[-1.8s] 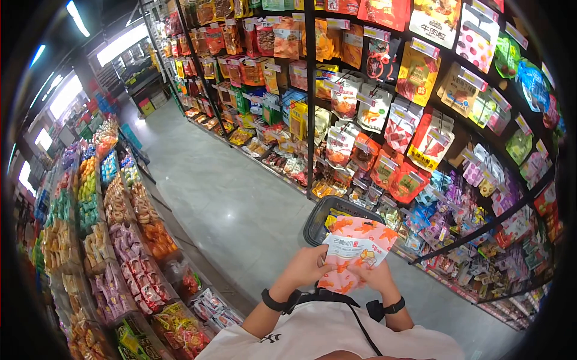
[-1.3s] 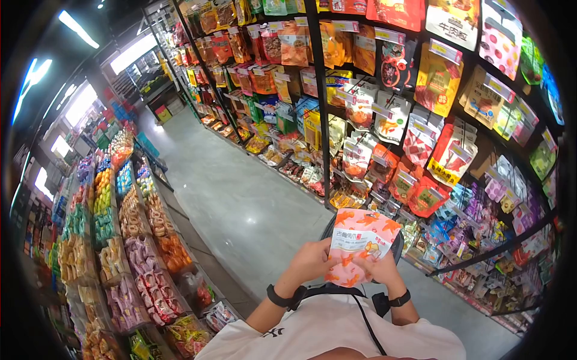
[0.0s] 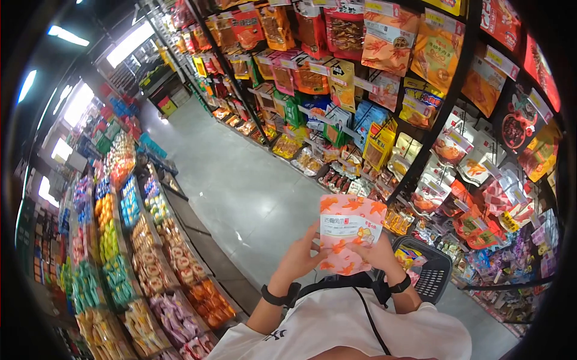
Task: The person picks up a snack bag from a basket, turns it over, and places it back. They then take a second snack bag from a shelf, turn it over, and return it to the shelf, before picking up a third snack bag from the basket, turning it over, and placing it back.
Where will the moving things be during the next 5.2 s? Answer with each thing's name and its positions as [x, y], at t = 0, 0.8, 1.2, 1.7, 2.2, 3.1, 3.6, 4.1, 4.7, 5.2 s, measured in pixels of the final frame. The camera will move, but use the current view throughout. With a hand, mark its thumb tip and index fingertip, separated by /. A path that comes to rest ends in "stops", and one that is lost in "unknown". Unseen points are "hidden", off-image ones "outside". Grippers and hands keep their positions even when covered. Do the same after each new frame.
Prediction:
pink chicken feet snack bag: [349, 233] [361, 122] [362, 118] [364, 116] [366, 110] [380, 92] stops
left hand: [329, 253]/[322, 220] [341, 129]/[352, 111] [329, 128]/[349, 111] [328, 129]/[350, 112] [342, 122]/[358, 104] [323, 121]/[331, 111] [319, 177]/[328, 175] [304, 266]/[310, 259] [334, 297]/[340, 288] [373, 317]/[373, 305]
right hand: [349, 244]/[353, 232] [366, 123]/[365, 128] [367, 116]/[369, 119] [368, 115]/[370, 118] [372, 108]/[373, 112] [384, 108]/[392, 112] [384, 198]/[392, 194] [327, 324]/[334, 324] [349, 342]/[354, 342] outside

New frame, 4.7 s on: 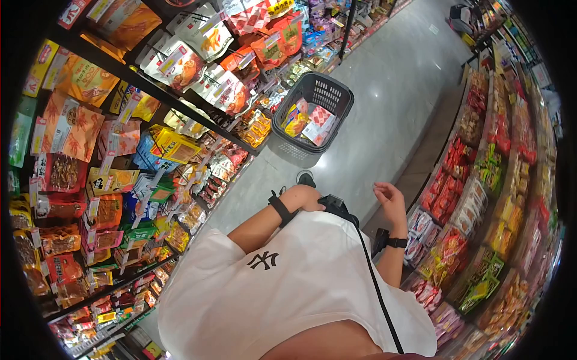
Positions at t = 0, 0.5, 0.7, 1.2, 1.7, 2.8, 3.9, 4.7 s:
pink chicken feet snack bag: [302, 106] [302, 106] [302, 106] [302, 106] [302, 106] [302, 106] [324, 89] [406, 37]
left hand: [323, 211]/[313, 202] [349, 166]/[336, 165] [377, 147]/[363, 147] [399, 111]/[384, 113] [384, 76]/[372, 86] [380, 71]/[378, 76] [384, 74]/[385, 79] [417, 40]/[410, 34]
right hand: [376, 191]/[376, 185] [406, 152]/[404, 148] [424, 135]/[422, 131] [418, 85]/[414, 83] [394, 46]/[390, 46] [328, 65]/[322, 68] [332, 69]/[333, 71] [413, 24]/[400, 16]

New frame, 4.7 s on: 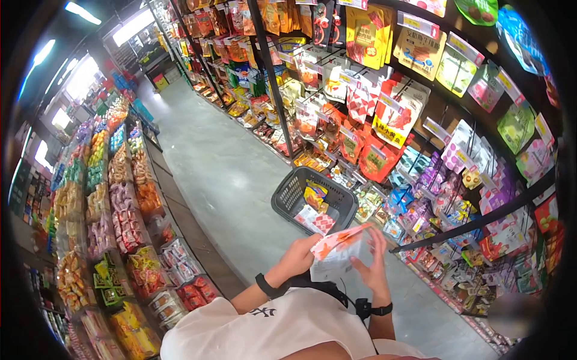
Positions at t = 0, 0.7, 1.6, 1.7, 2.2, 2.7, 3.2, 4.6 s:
pink chicken feet snack bag: [341, 253] [233, 220] [214, 145] [216, 138] [208, 112] [192, 99] [218, 84] [255, 63]
left hand: [317, 248]/[326, 239] [217, 241]/[217, 226] [199, 154]/[201, 147] [203, 146]/[204, 141] [197, 126]/[197, 121] [178, 109]/[177, 99] [201, 90]/[206, 79] [236, 64]/[243, 58]
right hand: [355, 256]/[364, 236] [241, 235]/[244, 233] [219, 150]/[223, 149] [221, 142]/[227, 136] [194, 134]/[206, 113] [191, 99]/[194, 100] [221, 74]/[223, 77] [254, 55]/[257, 56]

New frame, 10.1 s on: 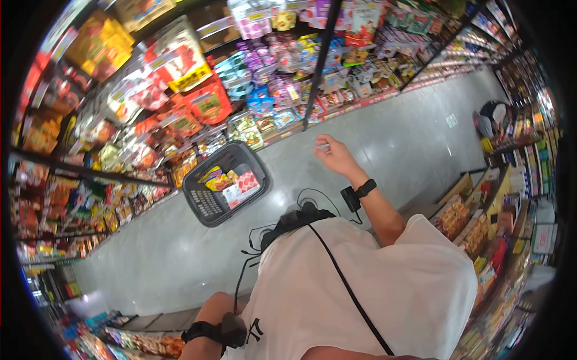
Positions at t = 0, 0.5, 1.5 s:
left hand: outside [180, 356]/[172, 353] [202, 244]/[206, 249]
right hand: [314, 151]/[318, 138] [238, 186]/[238, 174] [219, 181]/[220, 177]

